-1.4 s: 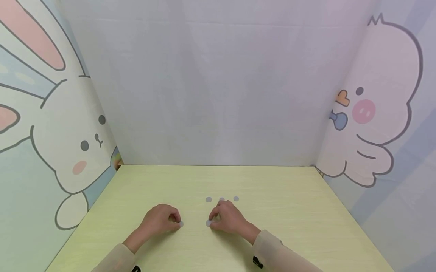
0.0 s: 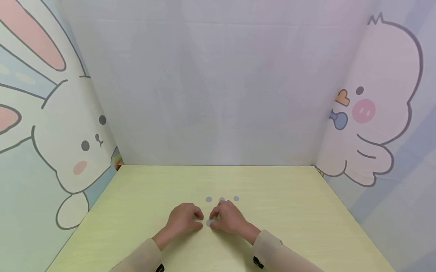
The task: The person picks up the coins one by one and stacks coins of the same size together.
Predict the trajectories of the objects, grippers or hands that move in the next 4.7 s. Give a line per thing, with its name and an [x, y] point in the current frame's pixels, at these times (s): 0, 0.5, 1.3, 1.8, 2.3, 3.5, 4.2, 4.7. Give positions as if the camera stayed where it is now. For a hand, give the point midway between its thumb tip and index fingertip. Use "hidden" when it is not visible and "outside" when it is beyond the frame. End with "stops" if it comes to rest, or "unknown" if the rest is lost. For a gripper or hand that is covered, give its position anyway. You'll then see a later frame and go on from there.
right hand: [210, 226] [210, 227] [210, 226] [215, 209] [210, 203] stops

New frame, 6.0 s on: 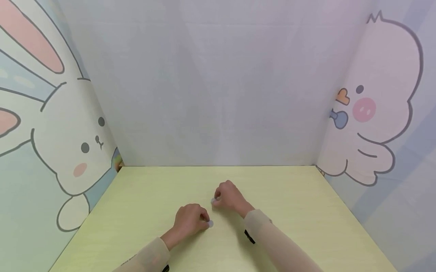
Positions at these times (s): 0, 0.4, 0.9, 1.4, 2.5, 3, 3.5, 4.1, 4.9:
silver coin: [214, 202] [217, 204] [220, 211] [219, 215] [220, 225] [220, 224] [219, 224] [219, 224] [215, 221]
right hand: [214, 203] [219, 207] [221, 214] [220, 218] [220, 226] [220, 228] [220, 228] [219, 227] [216, 225]

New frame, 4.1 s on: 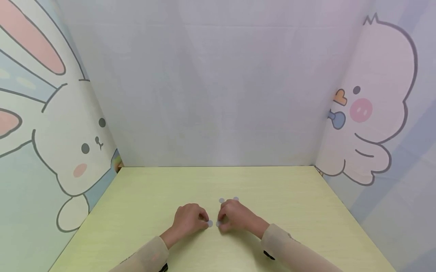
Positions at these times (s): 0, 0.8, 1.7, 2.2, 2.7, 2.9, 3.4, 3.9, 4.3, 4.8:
silver coin: [219, 224] [214, 221] [210, 222] stops
right hand: [218, 227] [215, 225] [210, 226] stops

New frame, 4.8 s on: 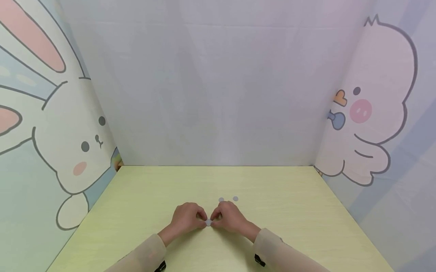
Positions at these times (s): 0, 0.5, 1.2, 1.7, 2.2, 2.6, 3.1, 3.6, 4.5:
small silver coin: [221, 199] [221, 199] [221, 199] [221, 199] [221, 199] [221, 199] [221, 200] [222, 203] [227, 212]
right hand: [211, 226] [210, 226] [211, 226] [222, 212] [225, 202] [223, 203] [221, 203] [222, 206] [228, 216]

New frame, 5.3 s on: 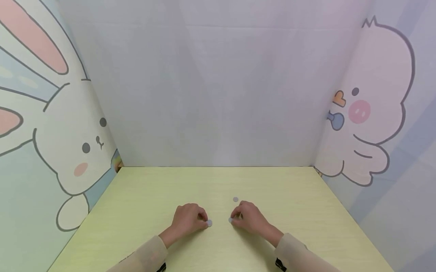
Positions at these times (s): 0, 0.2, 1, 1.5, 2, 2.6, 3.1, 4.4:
left hand: [206, 227] [206, 227] [206, 228] [207, 228] [206, 228] [209, 226] [220, 223] [229, 223]

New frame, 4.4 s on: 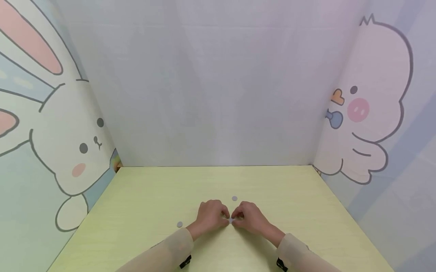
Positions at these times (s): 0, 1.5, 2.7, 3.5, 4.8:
small silver coin: [234, 199] [234, 199] [235, 200] [237, 203] [234, 219]
right hand: [233, 224] [237, 202] [235, 203] [237, 206] [235, 221]

